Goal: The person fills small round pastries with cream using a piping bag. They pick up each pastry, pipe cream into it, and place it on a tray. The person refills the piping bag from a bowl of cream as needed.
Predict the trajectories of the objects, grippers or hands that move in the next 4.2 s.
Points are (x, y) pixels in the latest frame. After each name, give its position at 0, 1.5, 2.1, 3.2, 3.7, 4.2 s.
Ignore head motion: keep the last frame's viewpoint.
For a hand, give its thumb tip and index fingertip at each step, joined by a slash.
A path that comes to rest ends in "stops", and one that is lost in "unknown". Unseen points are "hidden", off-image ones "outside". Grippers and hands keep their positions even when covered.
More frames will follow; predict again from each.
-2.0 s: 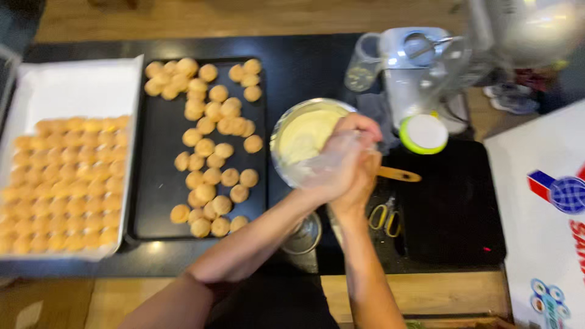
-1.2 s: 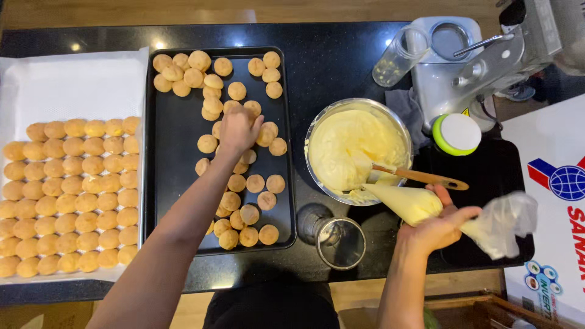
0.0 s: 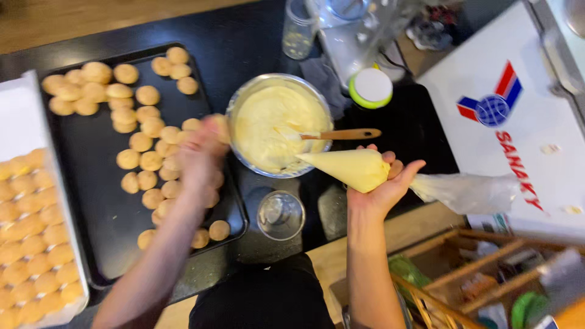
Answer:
cream-filled piping bag: (367, 170) (331, 147) (334, 150) (358, 186) (300, 129) (316, 144)
small round pastry: (218, 130) (254, 153) (259, 155) (247, 167) outside hidden
left hand: (212, 130)/(212, 121) (250, 159)/(253, 139) (261, 167)/(255, 142) (229, 166)/(246, 163) outside outside
right hand: (426, 166)/(391, 171) (366, 117)/(349, 147) (374, 126)/(355, 145) (400, 183)/(382, 182) (337, 119)/(324, 124) (354, 132)/(339, 148)

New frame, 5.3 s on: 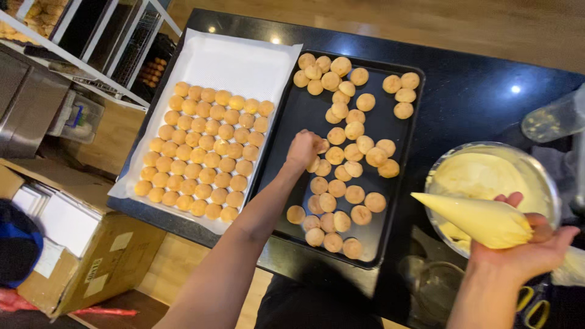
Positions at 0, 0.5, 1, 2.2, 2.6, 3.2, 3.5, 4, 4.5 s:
cream-filled piping bag: (498, 225) (525, 239) (524, 268) (522, 275) (541, 284) (555, 317) (550, 321) (550, 315) (549, 288)
small round pastry: (322, 145) (417, 198) (439, 227) (436, 229) (469, 237) (468, 239) (468, 236) (402, 196) (265, 87)
left hand: (326, 144)/(329, 137) (407, 198)/(414, 184) (433, 227)/(444, 211) (430, 228)/(439, 214) (464, 233)/(469, 224) (475, 233)/(470, 226) (474, 229)/(470, 224) (396, 186)/(405, 190) (276, 91)/(272, 72)
right hand: (581, 241)/(535, 234) outside/(578, 260) outside/(577, 289) outside/(574, 297) outside outside outside outside outside

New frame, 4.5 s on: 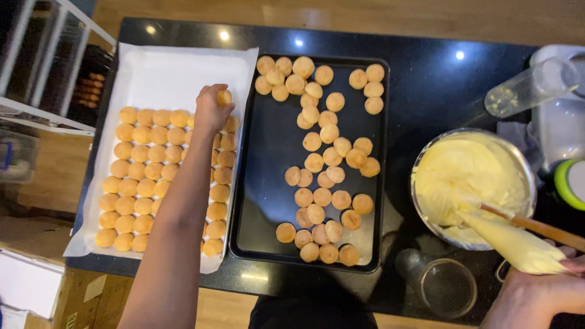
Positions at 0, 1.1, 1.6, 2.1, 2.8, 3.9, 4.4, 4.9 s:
cream-filled piping bag: (530, 251) (496, 218) (481, 226) (502, 247) (501, 250) (512, 257) (533, 263) (523, 268)
small round pastry: (223, 97) (238, 112) stops
small round pastry: (293, 175) (286, 178) (384, 204) (419, 224) (427, 229) (453, 229) stops
left hand: (236, 100)/(228, 79) (286, 177)/(286, 167) (370, 206)/(376, 187) (408, 228)/(411, 207) (418, 232)/(421, 211) (450, 235)/(447, 217) (449, 237)/(445, 215) (440, 224)/(438, 215)
right hand: outside/(575, 275) (582, 224)/(537, 226) (583, 220)/(533, 235) outside/(558, 256) outside/(558, 257) outside/(563, 270) outside outside/(567, 295)

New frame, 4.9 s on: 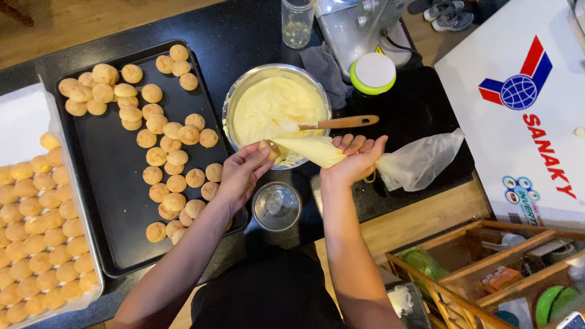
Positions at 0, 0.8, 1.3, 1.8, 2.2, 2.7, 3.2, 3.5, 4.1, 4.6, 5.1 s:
cream-filled piping bag: (329, 153) (348, 161) (363, 167) (339, 133) (335, 146) (365, 157) (308, 133) (277, 113) (288, 112) (297, 110) (295, 119)
small round pastry: (269, 150) (276, 157) (204, 155) outside (35, 140) stops
small round pastry: (96, 106) (96, 106) (96, 106) (96, 106) (96, 106) (89, 98) (110, 124) (180, 136) (233, 137) (244, 134) (245, 138)
left hand: (262, 150)/(265, 144) (268, 160)/(275, 150) (190, 160)/(203, 150) (9, 131)/outside (40, 139)/(32, 121) (113, 97)/(101, 90) (116, 120)/(110, 113) (177, 142)/(177, 131) (227, 146)/(230, 126) (241, 140)/(242, 121) (242, 143)/(244, 125)
right hand: (390, 138)/(361, 156) (416, 149)/(383, 167) (421, 158)/(405, 160) (375, 118)/(362, 131) (371, 128)/(362, 141) (420, 151)/(393, 155) (351, 96)/(328, 115) (321, 62)/(301, 87) (335, 38)/(326, 86) (346, 39)/(336, 86) (335, 51)/(330, 96)

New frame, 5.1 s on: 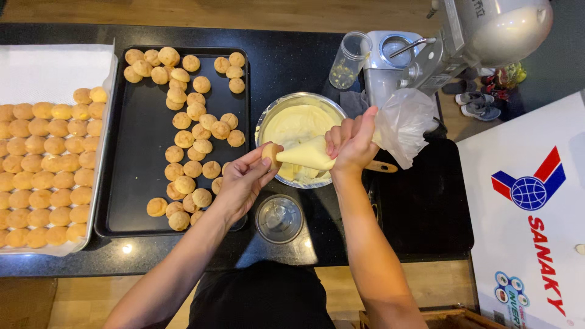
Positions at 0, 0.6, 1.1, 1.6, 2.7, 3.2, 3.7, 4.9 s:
cream-filled piping bag: (322, 154) (341, 174) (341, 188) (370, 215) (344, 115) (308, 94) (307, 116) (357, 129)
small round pastry: (271, 155) (285, 167) (288, 174) (230, 165) (56, 153) stops
left hand: (267, 159)/(273, 143) (288, 176)/(289, 160) (284, 173)/(290, 171) (224, 160)/(234, 158) (131, 82)/(119, 65) (328, 77)/(345, 84) (342, 110)/(355, 115) (82, 248)/(83, 258)
right hand: (376, 108)/(360, 144) (402, 152)/(378, 172) (403, 187)/(376, 198) (430, 223)/(399, 227) (344, 117)/(346, 119) (318, 106)/(311, 99) (322, 100)/(331, 100) (381, 103)/(369, 112)

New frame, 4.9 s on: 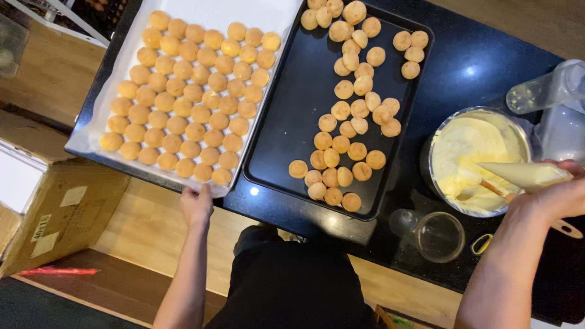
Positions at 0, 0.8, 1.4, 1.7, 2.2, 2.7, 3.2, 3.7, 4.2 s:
cream-filled piping bag: (544, 176) (543, 213) (509, 209) (519, 245) (528, 242) (512, 226) (495, 223) (496, 223) (491, 221)
small round pastry: (298, 169) (298, 169) (296, 175) (309, 163) (447, 185) (449, 193) stops
left hand: (207, 178)/(203, 186) (271, 179)/(265, 172) (293, 175)/(293, 170) (304, 163)/(301, 159) (434, 182)/(443, 171) (432, 187)/(442, 177) (433, 192)/(442, 182) stops
right hand: outside/(575, 166) outside/(570, 218) (584, 229)/(543, 214) outside/(540, 254) outside/(558, 239) outside/(538, 238) (572, 222)/(524, 237) (570, 223)/(523, 236) (560, 219)/(522, 231)

